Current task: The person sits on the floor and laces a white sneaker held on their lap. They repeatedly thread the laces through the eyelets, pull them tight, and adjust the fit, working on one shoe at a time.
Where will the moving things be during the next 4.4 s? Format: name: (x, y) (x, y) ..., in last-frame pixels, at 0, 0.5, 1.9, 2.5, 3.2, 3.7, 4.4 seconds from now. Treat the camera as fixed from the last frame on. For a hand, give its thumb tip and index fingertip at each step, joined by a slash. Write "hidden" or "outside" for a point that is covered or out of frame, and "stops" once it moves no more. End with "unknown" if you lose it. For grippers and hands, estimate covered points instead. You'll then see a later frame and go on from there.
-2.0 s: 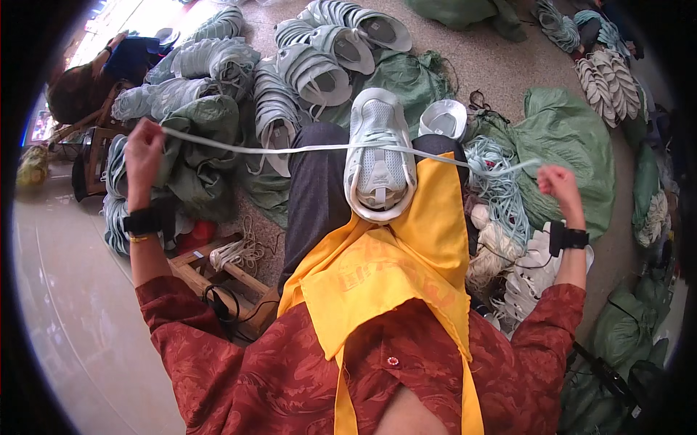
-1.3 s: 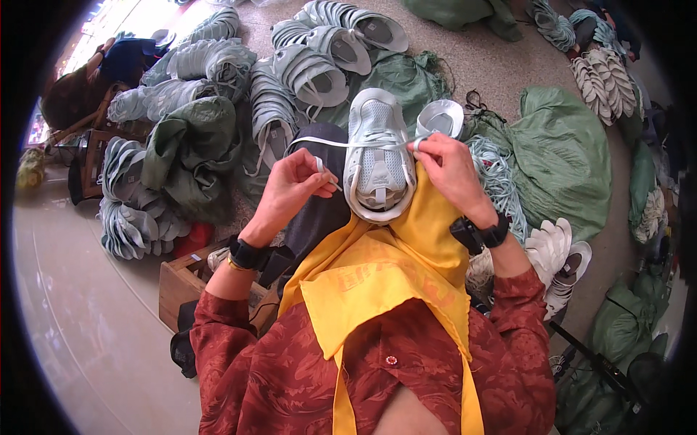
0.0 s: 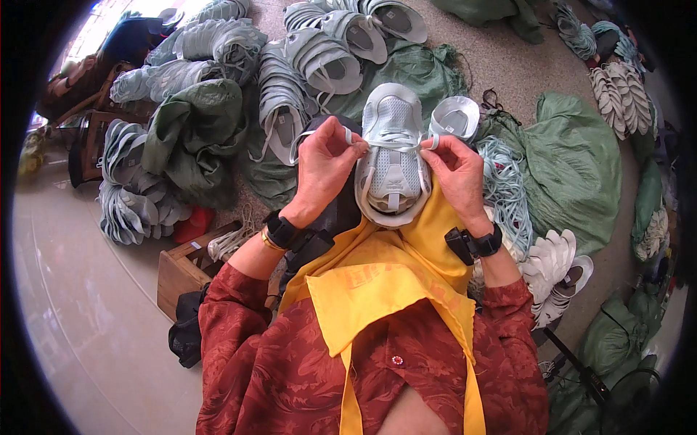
pale flat shoelace: (391, 144) (391, 142) (389, 141) (388, 142) (369, 142) (404, 151) (415, 136)
left hand: (361, 144)/(346, 145) (362, 147)/(346, 148) (376, 162)/(366, 148) (377, 164)/(366, 148) (369, 156)/(365, 148) (369, 156)/(360, 151) (381, 143)/(373, 140)
right hand: (423, 151)/(425, 146) (427, 152)/(434, 147) (430, 160)/(426, 153) (415, 161)/(417, 157) (380, 155)/(383, 152) (483, 149)/(484, 160) (529, 121)/(482, 128)

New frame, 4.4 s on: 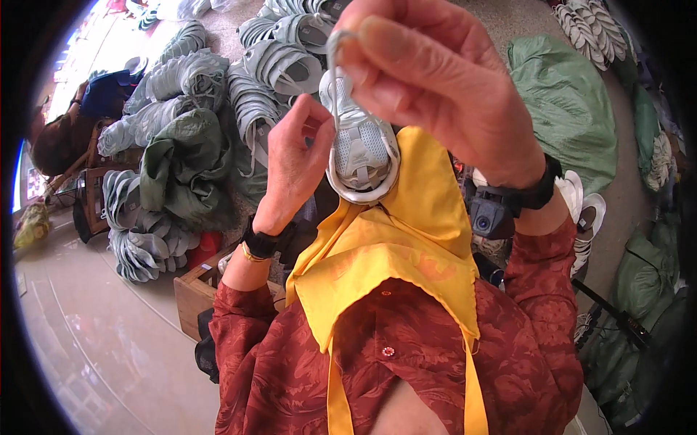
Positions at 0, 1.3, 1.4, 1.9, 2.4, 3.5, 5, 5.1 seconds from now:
white mesh sneaker: (362, 139) (354, 133) (354, 133) (354, 133) (354, 133) (354, 134) (344, 134) (344, 134)
pale flat shoelace: (340, 103) (355, 130) (353, 131) (354, 128) (356, 129) (367, 130) (340, 124) (339, 124)
left hand: (333, 123)/(324, 123) (230, 137)/(233, 158) (195, 154)/(200, 173) (322, 133)/(310, 125) (331, 129)/(325, 128) (341, 148)/(331, 149) (304, 111)/(300, 115) (291, 111)/(286, 117)
right hand: (380, 29)/(340, 61) (544, 121)/(543, 129) (556, 133)/(554, 138) (413, 128)/(410, 122) (398, 137)/(402, 136) (465, 140)/(468, 144) (442, 144)/(438, 144) (450, 147)/(446, 146)

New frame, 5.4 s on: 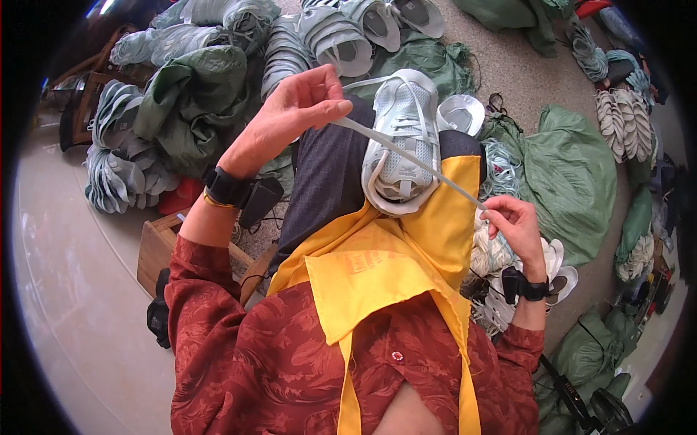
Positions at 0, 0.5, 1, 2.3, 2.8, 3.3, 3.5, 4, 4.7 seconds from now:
pale flat shoelace: (397, 145) (387, 133) (399, 125) (398, 117) (397, 116) (399, 117) (401, 116) (417, 129) (431, 142)
left hand: (352, 103)/(333, 109) (347, 117)/(348, 107) (390, 153)/(388, 148) (399, 147)/(404, 142) (408, 144)/(406, 140) (406, 143)/(404, 142) (409, 143)/(405, 142) (401, 136)/(399, 133) (397, 130)/(396, 122)
right hand: (486, 210)/(482, 207) (422, 178)/(422, 177) (420, 183)/(424, 172) (424, 181)/(423, 174) (424, 184)/(425, 176) (436, 148)/(436, 142) (434, 149)/(436, 144) (475, 150)/(478, 148) (606, 183)/(603, 175)

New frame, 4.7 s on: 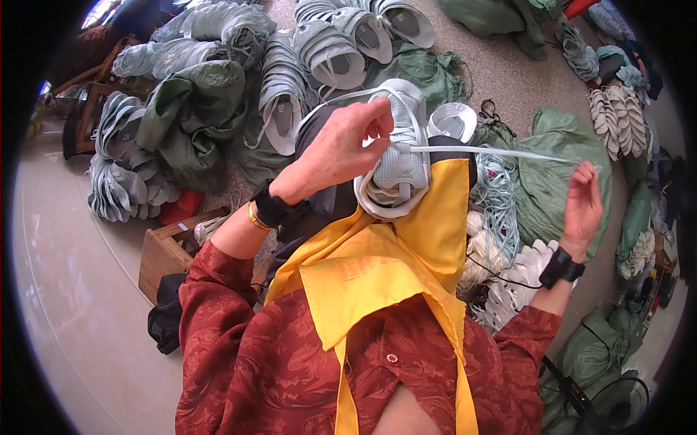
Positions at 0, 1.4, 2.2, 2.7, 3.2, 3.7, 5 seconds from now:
pale flat shoelace: (419, 148) (402, 136) (416, 152) (404, 144) (404, 143) (404, 141) (396, 143)
left hand: (385, 137)/(384, 129) (400, 138)/(394, 134) (398, 149)/(392, 145) (390, 159)/(384, 151) (389, 158)/(386, 150) (390, 156)/(389, 148) (351, 137)/(348, 133)
right hand: (598, 177)/(594, 170) (405, 140)/(404, 150) (472, 150)/(469, 144) (421, 163)/(426, 158) (426, 156)/(429, 153) (426, 154)/(428, 154) (425, 147)/(422, 144)

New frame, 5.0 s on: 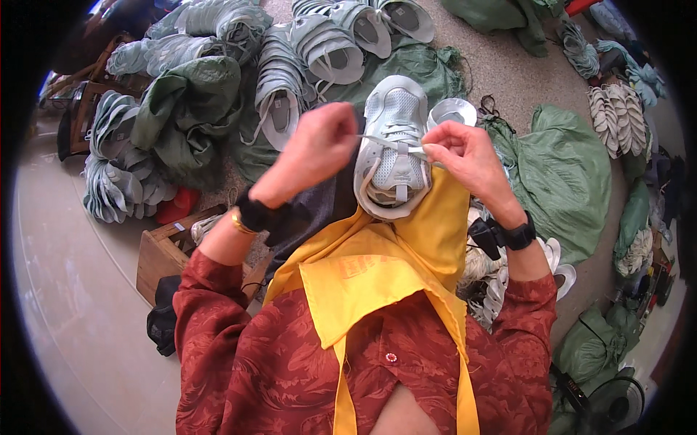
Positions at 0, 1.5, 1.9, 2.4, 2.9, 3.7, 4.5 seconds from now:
left hand: (350, 135)/(347, 131) (339, 141)/(333, 135) (276, 147)/(268, 143) (246, 161)/(242, 156) (205, 168)/(199, 164) (176, 154)/(170, 153) (327, 174)/(318, 178)
right hand: (426, 146)/(423, 142) (455, 170)/(453, 160) (484, 170)/(484, 163) (500, 172)/(498, 163) (541, 191)/(539, 183) (546, 195)/(544, 192) (460, 171)/(455, 168)

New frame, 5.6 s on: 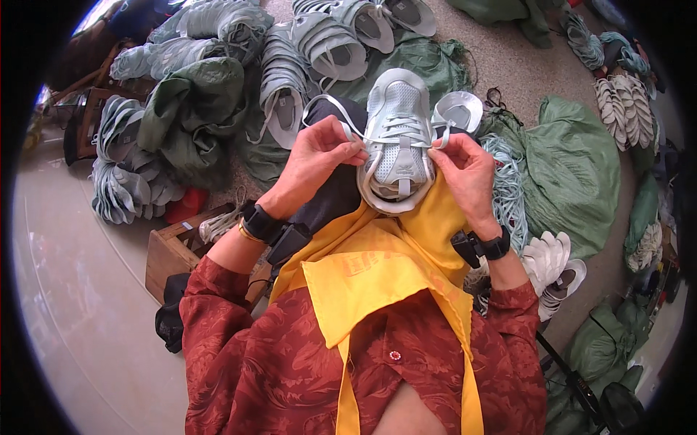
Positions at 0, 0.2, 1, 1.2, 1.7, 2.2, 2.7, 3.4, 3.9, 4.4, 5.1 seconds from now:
pale flat shoelace: (400, 133) (400, 133) (400, 132) (401, 133) (399, 133) (404, 134) (401, 130) (396, 137) (441, 142) (444, 162) (403, 153)
left hand: (357, 141)/(351, 145) (362, 140)/(354, 144) (369, 142)/(361, 141) (370, 141)/(357, 139) (378, 157)/(370, 142) (375, 156)/(378, 142) (375, 157)/(375, 143) (372, 155)/(368, 146) (382, 143)/(376, 140) (399, 140)/(394, 149) (344, 155)/(334, 141)
right hand: (431, 151)/(437, 147) (435, 152)/(443, 151) (429, 168)/(439, 149) (434, 166)/(437, 148) (435, 168)/(429, 153) (432, 166)/(434, 160) (401, 173)/(405, 165) (425, 186)/(431, 189) (536, 161)/(511, 157) (542, 152)/(531, 170) (450, 178)/(462, 169)

